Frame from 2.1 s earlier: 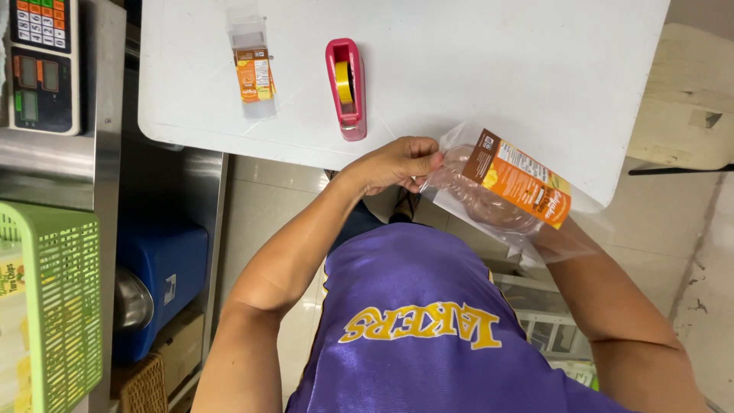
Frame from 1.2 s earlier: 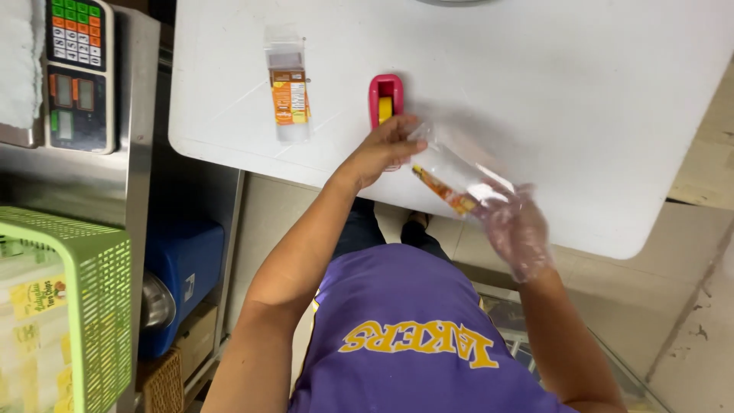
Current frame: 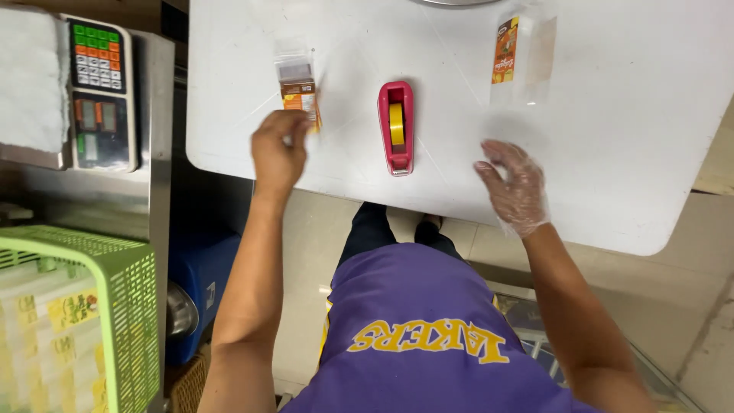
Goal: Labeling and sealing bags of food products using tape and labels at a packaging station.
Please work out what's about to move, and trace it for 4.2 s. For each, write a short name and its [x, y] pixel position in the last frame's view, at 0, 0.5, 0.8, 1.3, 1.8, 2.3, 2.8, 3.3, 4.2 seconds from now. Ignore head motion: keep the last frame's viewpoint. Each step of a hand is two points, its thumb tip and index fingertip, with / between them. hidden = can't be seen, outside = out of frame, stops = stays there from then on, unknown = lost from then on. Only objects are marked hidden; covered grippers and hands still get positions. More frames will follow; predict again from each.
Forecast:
clear plastic bag with orange label: [298, 101] [518, 237] [556, 228] [560, 206] [549, 179] [545, 185] [537, 218] [561, 253] [593, 264]
left hand: [307, 122]/[311, 119] [473, 224]/[484, 216] [521, 232]/[518, 229] [570, 268]/[554, 250] [484, 202]/[477, 206] [535, 241]/[526, 231] [552, 261]/[540, 251] [565, 235]/[495, 177] [539, 191]/[555, 186]
right hand: [473, 166]/[481, 143] [517, 212]/[521, 207] [571, 219]/[591, 201] [554, 219]/[550, 217] [572, 201]/[570, 208] [546, 203]/[546, 176] [556, 168]/[550, 148] [531, 201]/[537, 181] [550, 223]/[552, 204]

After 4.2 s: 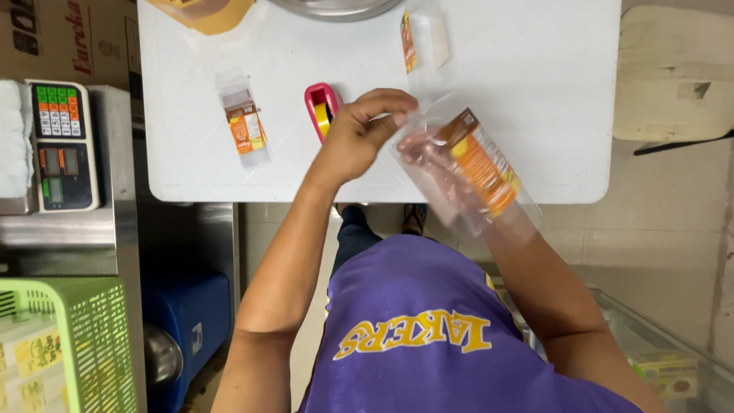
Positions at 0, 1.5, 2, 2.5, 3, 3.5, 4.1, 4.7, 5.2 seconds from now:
clear plastic bag with orange label: [468, 172] [482, 197] [485, 212] [485, 211] [483, 209] [482, 210] [519, 231] [527, 233] [520, 224]
left hand: [406, 118]/[417, 110] [322, 155]/[318, 151] [336, 159]/[339, 157] [340, 169]/[341, 169] [347, 176]/[347, 174] [342, 176]/[344, 178] [404, 201]/[401, 207] [442, 209]/[430, 216] [447, 199]/[441, 203]
right hand: [428, 147]/[429, 133] [426, 167]/[424, 164] [422, 185]/[421, 188] [423, 185]/[418, 188] [424, 182]/[420, 185] [426, 187]/[422, 186] [435, 238]/[428, 221] [459, 213]/[453, 198] [443, 201]/[436, 192]

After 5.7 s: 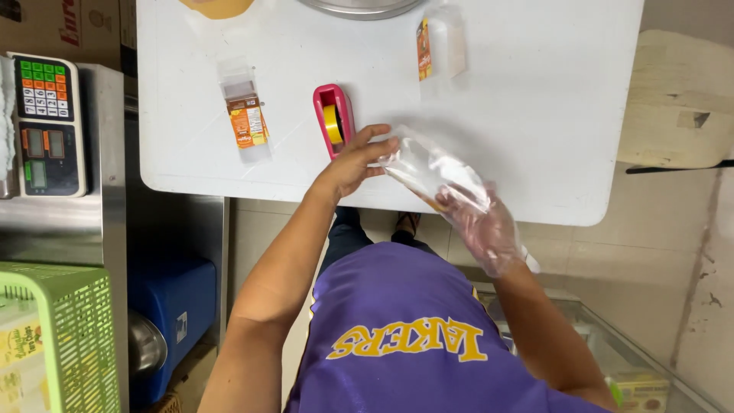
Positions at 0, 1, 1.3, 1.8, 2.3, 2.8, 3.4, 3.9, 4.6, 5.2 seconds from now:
clear plastic bag with orange label: [436, 172] [401, 67] stops
clear plastic bag with orange label: hidden [252, 117] [231, 106] [379, 173] [428, 142] [500, 133] [464, 163] [434, 143] [467, 158] [491, 181]
left hand: [397, 143]/[392, 127] [259, 150]/[242, 150] [224, 121]/[223, 118] [334, 164]/[344, 155] [450, 192]/[438, 187] [485, 205]/[473, 173] [439, 190]/[437, 189] [417, 168]/[414, 162] [484, 231]/[480, 213] [507, 205]/[449, 158]
right hand: [490, 183]/[459, 170] [416, 158]/[419, 155] [385, 143]/[388, 131] [389, 159]/[392, 153] [459, 191]/[458, 176] [477, 180]/[478, 190] [456, 189]/[468, 206] [457, 178]/[466, 193] [460, 150]/[466, 135] [485, 167]/[469, 127]

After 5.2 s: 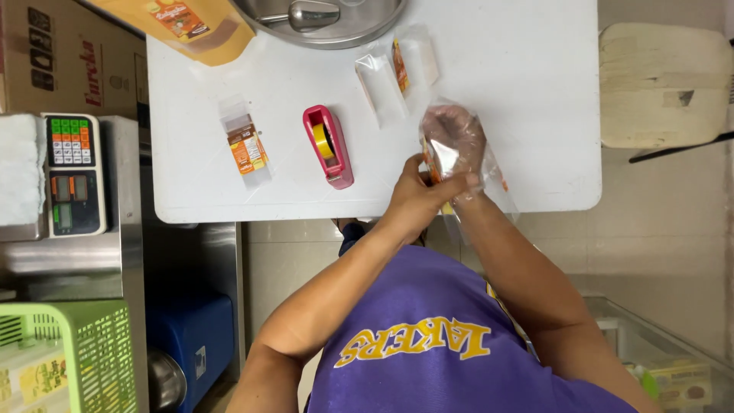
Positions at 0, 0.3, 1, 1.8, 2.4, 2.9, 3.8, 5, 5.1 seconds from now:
clear plastic bag with orange label: [462, 161] [465, 172] [485, 185] [491, 183] [497, 196] [484, 193] [485, 192] [466, 212] [467, 212]
left hand: [476, 176]/[424, 148] [471, 173]/[438, 148] [433, 139]/[439, 139] [432, 127]/[442, 117] [448, 136]/[456, 136] [444, 134]/[450, 133] [427, 147]/[450, 145] [334, 174]/[335, 172] [336, 180]/[336, 178]
right hand: [451, 145]/[437, 117] [452, 146]/[439, 121] [452, 159]/[447, 149] [455, 166]/[447, 156] [439, 173]/[450, 167] [442, 168]/[440, 160] [443, 169]/[442, 162] [429, 188]/[425, 188] [430, 189]/[426, 189]

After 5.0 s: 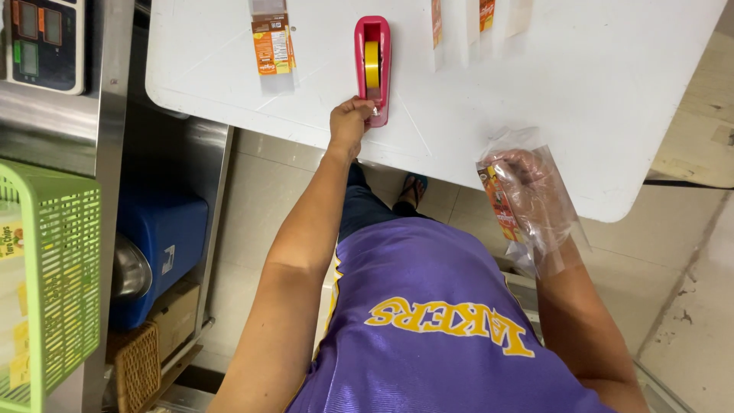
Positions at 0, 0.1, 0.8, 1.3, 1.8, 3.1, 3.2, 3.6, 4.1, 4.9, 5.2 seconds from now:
clear plastic bag with orange label: [529, 201] [531, 201] [528, 202] [532, 201] [577, 239] [563, 237] [559, 233] [516, 186] outside [562, 4] [562, 4]
clear plastic bag with orange label: hidden hidden hidden hidden hidden hidden hidden hidden hidden [279, 48] [258, 11]
left hand: [372, 108]/[374, 106] [373, 116]/[373, 114] [378, 128]/[375, 127] [370, 136]/[364, 126] [483, 150]/[476, 153] [520, 195]/[486, 198] [520, 187]/[491, 193] [494, 136]/[494, 98] [360, 37]/[357, 34] [279, 83]/[266, 80] [249, 36]/[248, 36]
right hand: [496, 161]/[491, 161] [496, 163]/[492, 162] [498, 161]/[489, 165] [494, 179]/[499, 165] [508, 218]/[506, 203] [485, 200]/[488, 178] [485, 196]/[488, 175] [508, 176]/[493, 163] [644, 29]/[633, 42] [484, 113]/[488, 113] [456, 102]/[463, 88]

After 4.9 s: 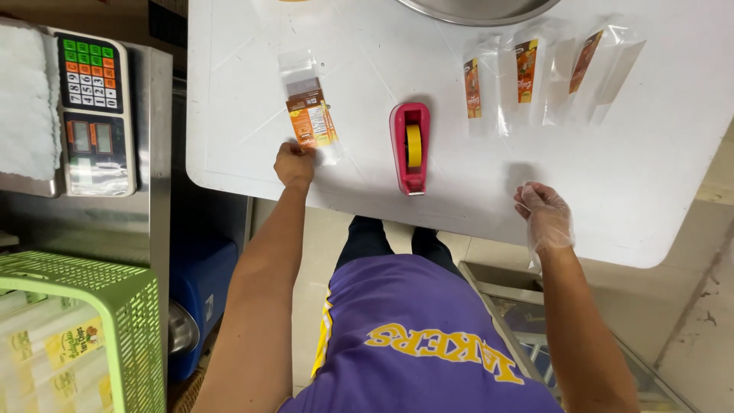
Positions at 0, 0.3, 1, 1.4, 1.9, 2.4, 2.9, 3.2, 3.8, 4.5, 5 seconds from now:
clear plastic bag with orange label: [311, 119] [308, 121] [571, 287] [600, 241] [608, 240] [607, 221] [568, 216] [566, 209] [569, 222] [585, 228] [585, 236]
left hand: [313, 152]/[300, 150] [299, 144]/[299, 146] [546, 291]/[555, 285] [601, 299]/[585, 296] [623, 316]/[608, 309] [545, 249]/[543, 248] [576, 258]/[565, 252] [583, 270]/[568, 266] [575, 273]/[563, 267] [605, 277]/[583, 269] [589, 296]/[555, 229]
right hand: [525, 188]/[528, 185] [504, 193]/[510, 180] [558, 264]/[565, 260] [610, 294]/[605, 269] [605, 263]/[597, 261] [603, 268]/[598, 273] [575, 258]/[578, 255] [595, 246]/[596, 225] [588, 243]/[581, 229] [555, 242]/[560, 241] [572, 211]/[595, 178]

